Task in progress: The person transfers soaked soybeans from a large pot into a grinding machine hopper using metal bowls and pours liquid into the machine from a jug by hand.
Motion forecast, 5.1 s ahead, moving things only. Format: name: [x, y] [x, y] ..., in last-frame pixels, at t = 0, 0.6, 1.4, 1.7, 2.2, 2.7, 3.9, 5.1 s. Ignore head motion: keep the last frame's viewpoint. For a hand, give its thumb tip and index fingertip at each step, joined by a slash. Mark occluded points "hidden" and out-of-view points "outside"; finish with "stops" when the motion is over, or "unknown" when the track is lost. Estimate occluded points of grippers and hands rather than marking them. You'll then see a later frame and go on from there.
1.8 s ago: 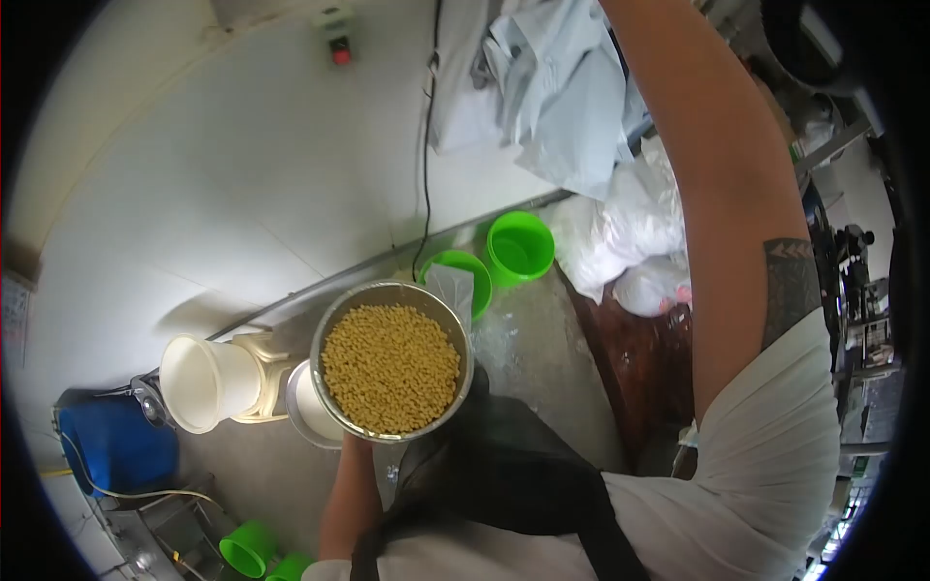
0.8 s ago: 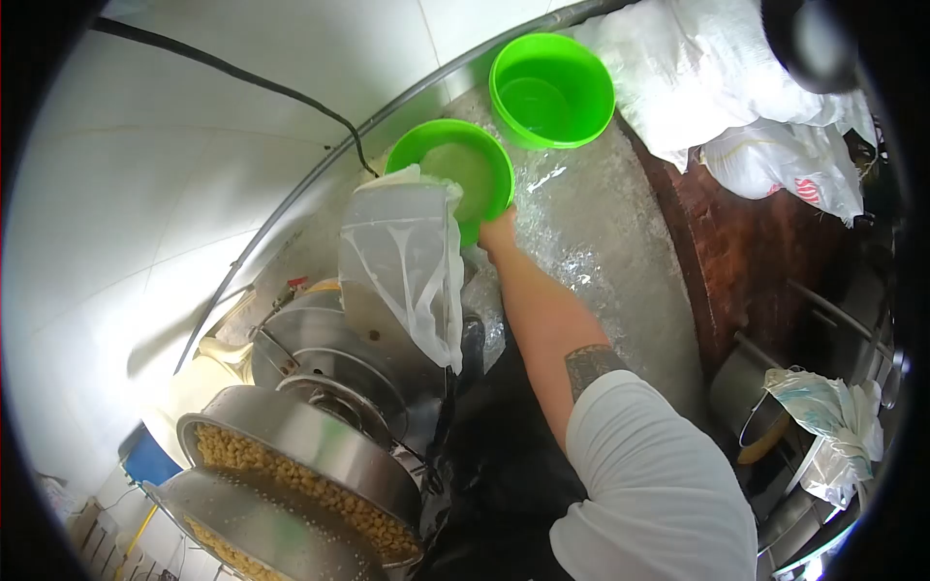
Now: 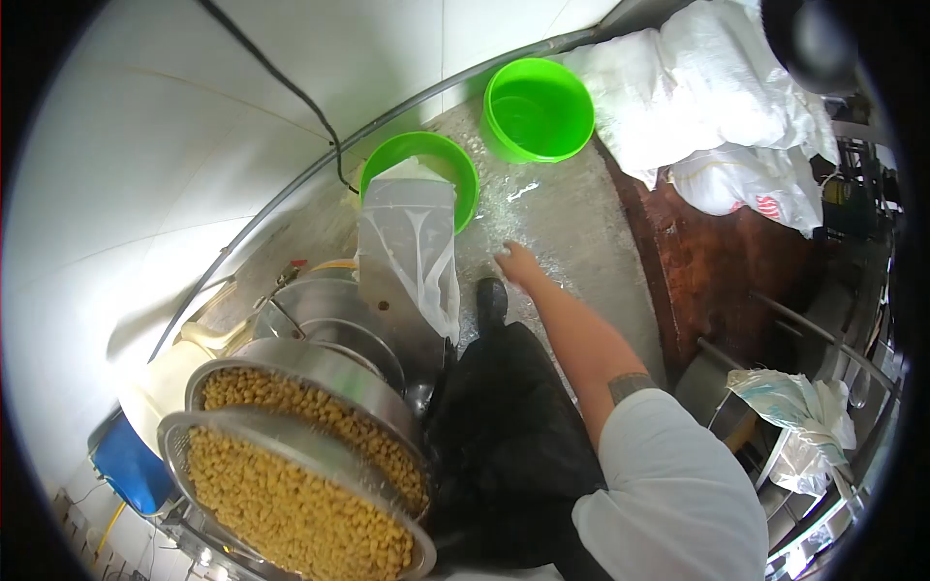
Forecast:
perforated steel colander bowl: [295, 501] [300, 421] [262, 401] [389, 545] stops
left hand: [255, 431]/[271, 425] [236, 360]/[252, 357] [283, 380]/[305, 386] [395, 472]/[398, 489] [567, 443]/[556, 433] [576, 485]/[555, 489] [498, 521]/[474, 510] [498, 438]/[480, 421]
right hand: [497, 253]/[507, 238] [592, 399]/[597, 392] [594, 490]/[597, 481] [584, 532]/[586, 522] [557, 548]/[551, 543] outside/[529, 578] [547, 563]/[541, 562] [523, 558]/[517, 553]

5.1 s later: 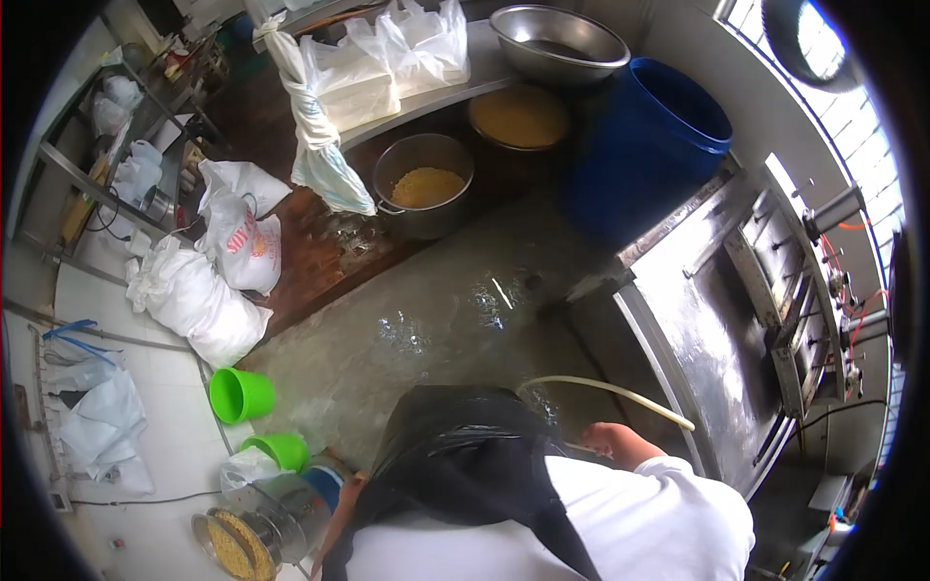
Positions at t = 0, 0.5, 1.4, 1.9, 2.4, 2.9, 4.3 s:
white plastic scoop jug: hidden hidden [659, 115] [659, 115] [659, 115] [650, 109] [604, 21]
left hand: [367, 472]/[363, 478] [349, 405]/[345, 404] [529, 223]/[516, 225] [527, 106]/[524, 117] [533, 43]/[545, 56] [495, 44]/[500, 49] [474, 99]/[475, 101]
right hand: [578, 440]/[581, 439] [547, 364]/[556, 361] [605, 325]/[598, 336] [666, 133]/[671, 137] [693, 145]/[692, 155] [660, 109]/[664, 115] [588, 23]/[571, 10]

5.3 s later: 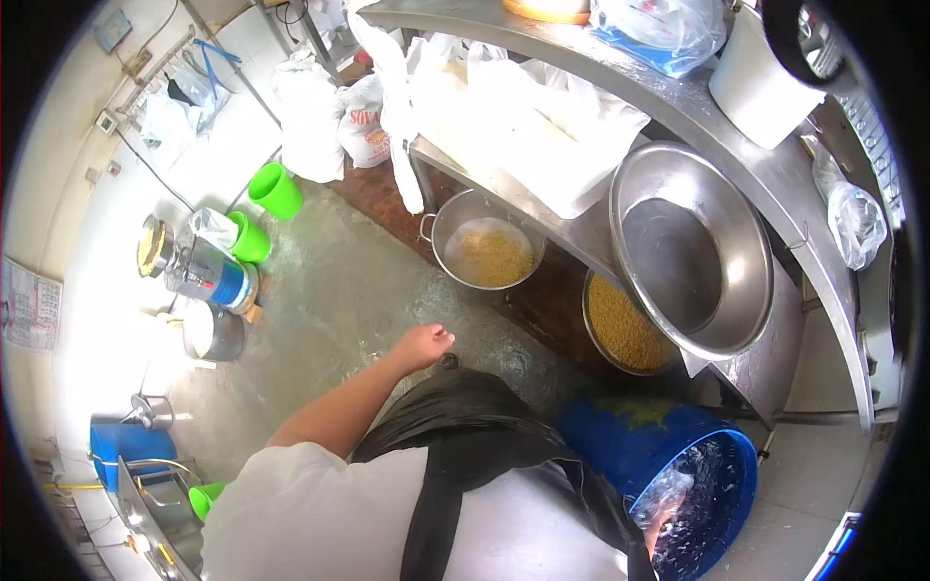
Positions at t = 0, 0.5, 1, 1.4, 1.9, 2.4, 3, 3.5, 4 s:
white plastic scoop jug: [664, 498] [675, 519] [467, 312] [299, 237] [213, 227] [180, 224] [167, 263] [164, 345] hidden
left hand: [453, 334]/[444, 333] [428, 312]/[423, 316] [315, 310]/[318, 314] [269, 348]/[273, 357] [215, 288]/[220, 295] [193, 253]/[198, 256] [168, 268]/[171, 270] [163, 355]/[168, 365] [307, 444]/[318, 451]
right hand: [662, 483]/[673, 486] [734, 507]/[734, 524] [576, 290]/[590, 309] [329, 214]/[339, 210] [209, 229]/[214, 218] [163, 225]/[171, 216] [171, 257]/[178, 236] [175, 278]/[179, 277] [279, 204]/[283, 201]

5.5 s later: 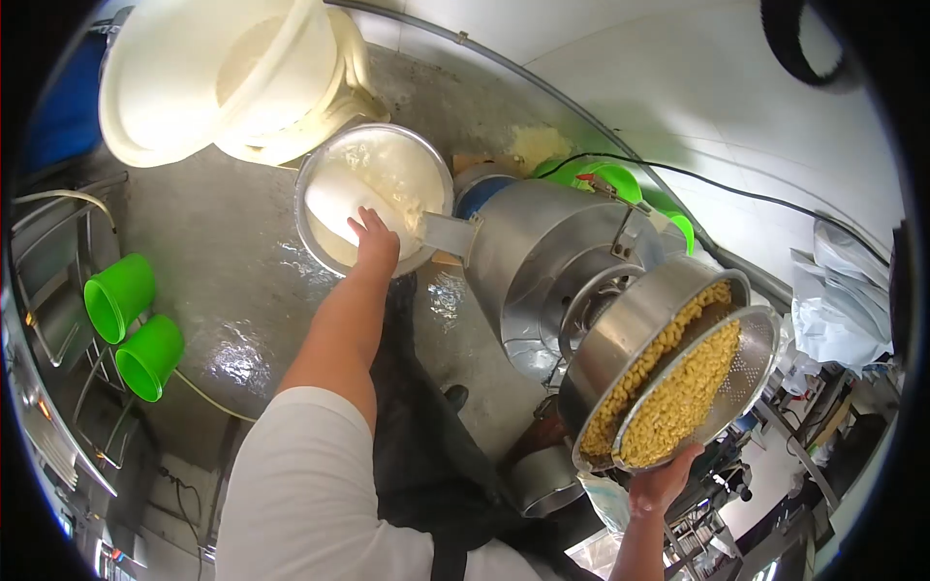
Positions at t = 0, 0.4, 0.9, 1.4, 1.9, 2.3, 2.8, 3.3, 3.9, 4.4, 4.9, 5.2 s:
perforated steel colander bowl: [695, 389] [700, 404] [693, 384] [725, 419] [733, 442] [742, 462] [742, 462] [742, 462] [742, 462] [737, 465] [764, 547] [768, 507]
white plastic scoop jug: [346, 203] [371, 214] [369, 204] [354, 253] outside outside outside outside outside outside outside outside
left hand: [384, 242]/[381, 234] [390, 224]/[385, 211] [372, 223]/[359, 210] [334, 288]/[321, 261] outside outside/[770, 573] [755, 569]/[768, 558] [757, 575]/[772, 566] [752, 575]/outside outside/[770, 578] outside/[777, 566] [749, 565]/[762, 553]
right hand: [700, 448]/[679, 425] [698, 453]/[679, 430] [701, 442]/[684, 418] [694, 412]/[697, 383] [707, 398]/[702, 367] [692, 399]/[682, 380] [642, 405]/[633, 403] [644, 392]/[639, 383] [626, 396]/[621, 385] [720, 379]/[716, 349] [758, 434]/[797, 392] [734, 404]/[786, 360]

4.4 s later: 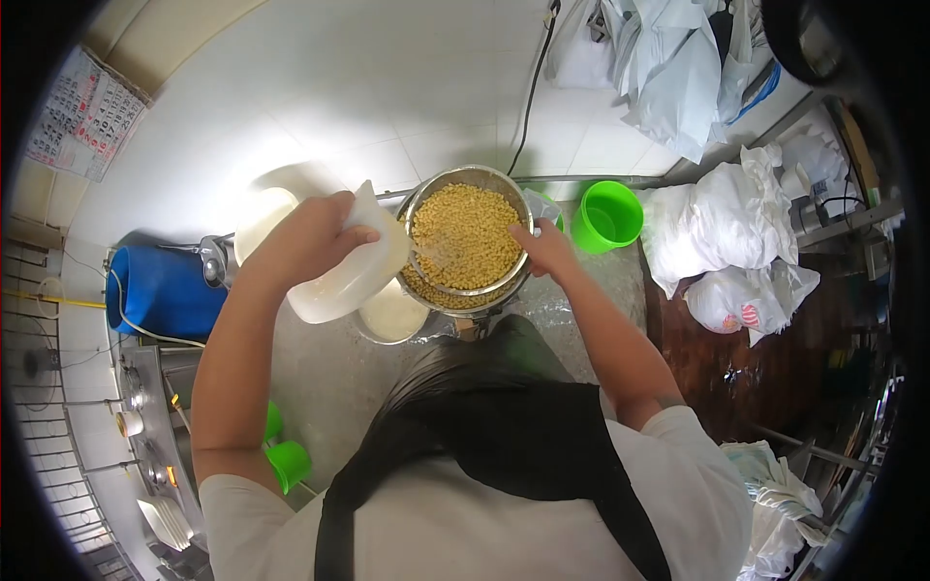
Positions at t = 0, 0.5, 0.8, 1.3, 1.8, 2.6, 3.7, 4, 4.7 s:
perforated steel colander bowl: [468, 232] [464, 226] [466, 216] [442, 213] [416, 199] [551, 210] [568, 207] [580, 197] [551, 205]
white plastic scoop jug: [350, 261] [348, 268] [347, 271] [342, 276] [345, 277] [347, 250] [343, 236] [327, 253] [292, 285]
left hand: [372, 231]/[347, 219] [377, 228]/[354, 215] [387, 233]/[363, 223] [376, 237]/[354, 226] [384, 239]/[363, 228] [390, 210]/[367, 198] [376, 184]/[349, 177] [303, 219]/[296, 225] [258, 274]/[266, 284]
right hand: [516, 223]/[534, 217] [498, 210]/[499, 168] [499, 220]/[500, 169] [503, 222]/[484, 173] [496, 230]/[451, 198] [589, 249]/[607, 216] [600, 249]/[608, 232] [613, 240]/[605, 226] [600, 240]/[596, 225]

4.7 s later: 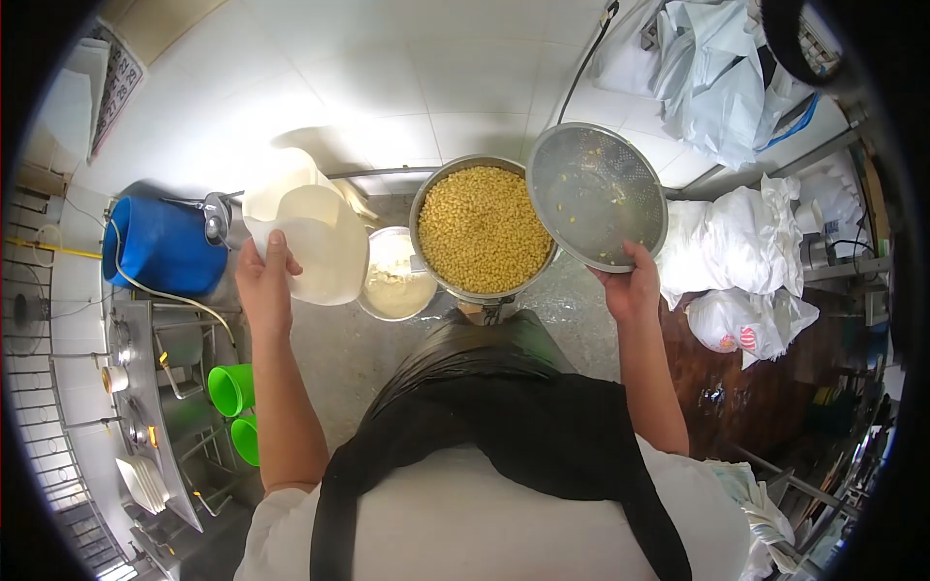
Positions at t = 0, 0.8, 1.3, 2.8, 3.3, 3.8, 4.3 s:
perforated steel colander bowl: [596, 198] [606, 207] [606, 209] [675, 209] [635, 193] [550, 190] [545, 218]
white plastic scoop jug: [312, 244] [367, 243] [363, 213] [349, 303] [353, 301] [343, 310] [354, 303]
left hand: [277, 228]/[284, 240] [390, 189]/[362, 188] [470, 226]/[447, 211] [334, 296]/[331, 300] [340, 300]/[337, 303] [337, 314]/[334, 318] [355, 314]/[344, 310]
right hand: [627, 240]/[623, 225] [637, 250]/[629, 236] [633, 251]/[639, 235] [694, 260]/[684, 250] [659, 239]/[656, 230] [591, 226]/[596, 212] [582, 257]/[584, 246]

